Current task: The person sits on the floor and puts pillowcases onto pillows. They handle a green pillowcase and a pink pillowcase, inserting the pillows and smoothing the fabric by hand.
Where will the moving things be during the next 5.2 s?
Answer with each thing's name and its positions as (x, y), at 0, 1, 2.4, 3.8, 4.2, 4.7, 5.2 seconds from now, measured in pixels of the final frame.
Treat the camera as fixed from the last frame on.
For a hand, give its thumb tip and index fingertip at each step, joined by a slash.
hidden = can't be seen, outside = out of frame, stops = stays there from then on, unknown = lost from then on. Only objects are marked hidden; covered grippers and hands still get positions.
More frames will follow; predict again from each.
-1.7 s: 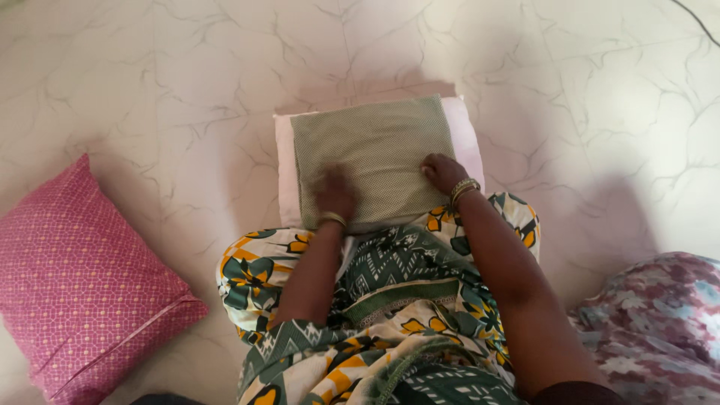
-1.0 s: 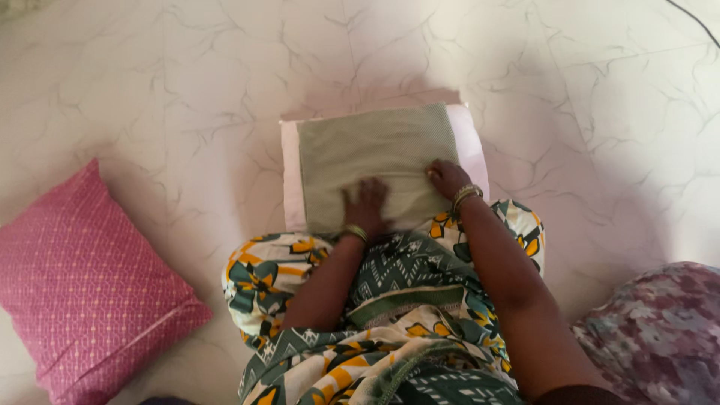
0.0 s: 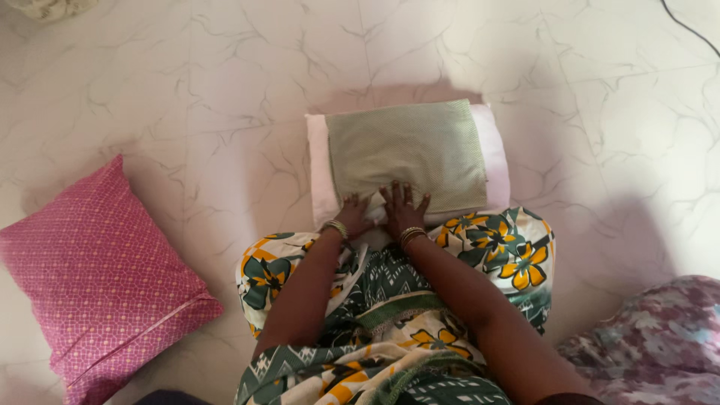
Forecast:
pillow with green pillowcase: (406, 163) (601, 177) (652, 177) (647, 204) stops
pink patterned pillowcase: (105, 281) (108, 260) (379, 133) (380, 134) (384, 132) (387, 130) (400, 118)
left hand: (375, 223)/(368, 191) (178, 264)/(146, 259) (330, 180)/(296, 160) (308, 178)/(304, 170) (311, 182)/(311, 168) (329, 185)/(329, 163) (322, 167)/(322, 156)
right hand: (381, 219)/(383, 188) (570, 193)/(574, 185) (537, 192)/(544, 179) (462, 175)/(475, 151) (447, 167)/(449, 143) (347, 209)/(332, 195) (413, 176)/(410, 165)

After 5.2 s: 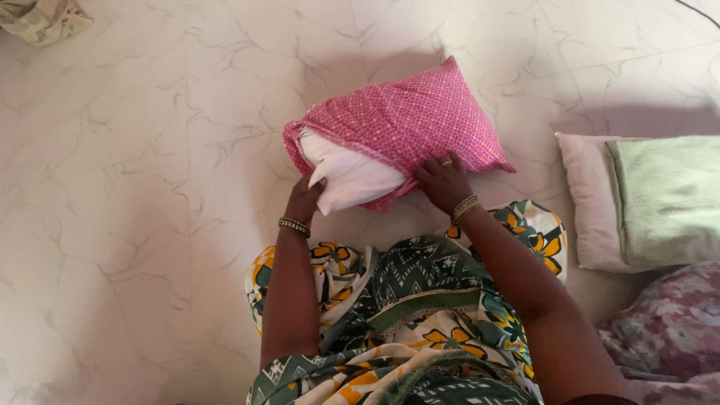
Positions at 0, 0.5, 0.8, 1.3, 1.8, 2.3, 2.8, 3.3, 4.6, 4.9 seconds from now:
pink patterned pillowcase: (405, 127) (415, 134) (415, 136) (421, 137) (432, 144) (479, 147) (535, 118) (500, 137) (438, 128) (435, 138)
white pillow: (351, 174) (361, 213) (362, 211) (360, 217) (376, 225) (397, 238) (426, 200) (398, 157) (352, 155) (347, 165)
left hand: (327, 181)/(326, 169) (320, 189)/(314, 183) (314, 172)/(310, 167) (322, 164)/(317, 158) (358, 190)/(353, 179) (392, 236)/(394, 226) (357, 222)/(364, 210) (372, 194)/(345, 183) (257, 174)/(262, 178) (273, 186)/(243, 182)
right hand: (420, 184)/(416, 174) (420, 216)/(415, 204) (421, 218)/(418, 206) (415, 206)/(425, 206) (426, 175)/(431, 175) (405, 184)/(403, 177) (509, 108)/(512, 112) (466, 134)/(470, 114) (447, 194)/(448, 188) (437, 199)/(435, 197)

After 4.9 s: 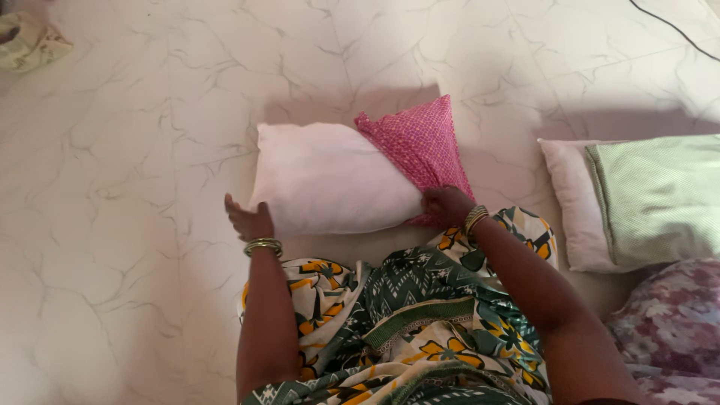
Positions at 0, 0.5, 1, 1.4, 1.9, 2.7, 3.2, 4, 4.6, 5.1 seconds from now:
pink patterned pillowcase: (423, 146) (410, 166) (389, 172) (382, 185) (412, 177) (402, 163) (400, 168) (400, 155) (500, 146) (451, 136)
white pillow: (338, 178) (332, 198) (318, 200) (296, 207) (293, 203) (301, 198) (304, 190) (304, 182) (308, 184) (332, 183)
left hand: (265, 203)/(234, 201) (318, 225)/(290, 206) (298, 204)/(277, 172) (318, 193)/(301, 183) (313, 183)/(299, 181) (304, 192)/(284, 170) (337, 220)/(318, 184) (332, 207)/(330, 179) (317, 205)/(312, 182) (358, 224)/(360, 195)
right hand: (429, 206)/(427, 205) (441, 156)/(462, 150) (432, 181)/(433, 170) (430, 189)/(433, 173) (526, 131)/(518, 123) (438, 168)/(456, 153) (419, 187)/(420, 170) (412, 188)/(396, 170) (543, 144)/(540, 137) (470, 145)/(477, 94)

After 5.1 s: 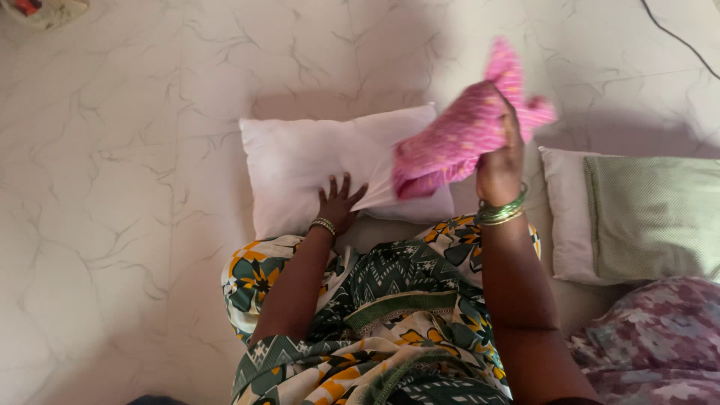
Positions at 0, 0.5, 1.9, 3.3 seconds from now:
pink patterned pillowcase: (469, 133) (413, 172) (372, 170) (290, 177)
left hand: (360, 213)/(365, 185) (368, 204)/(361, 178) (269, 168)/(264, 158) (113, 184)/(114, 181)
right hand: (486, 143)/(500, 94) (451, 172)/(450, 155) (447, 171)/(461, 150) (418, 176)/(420, 172)

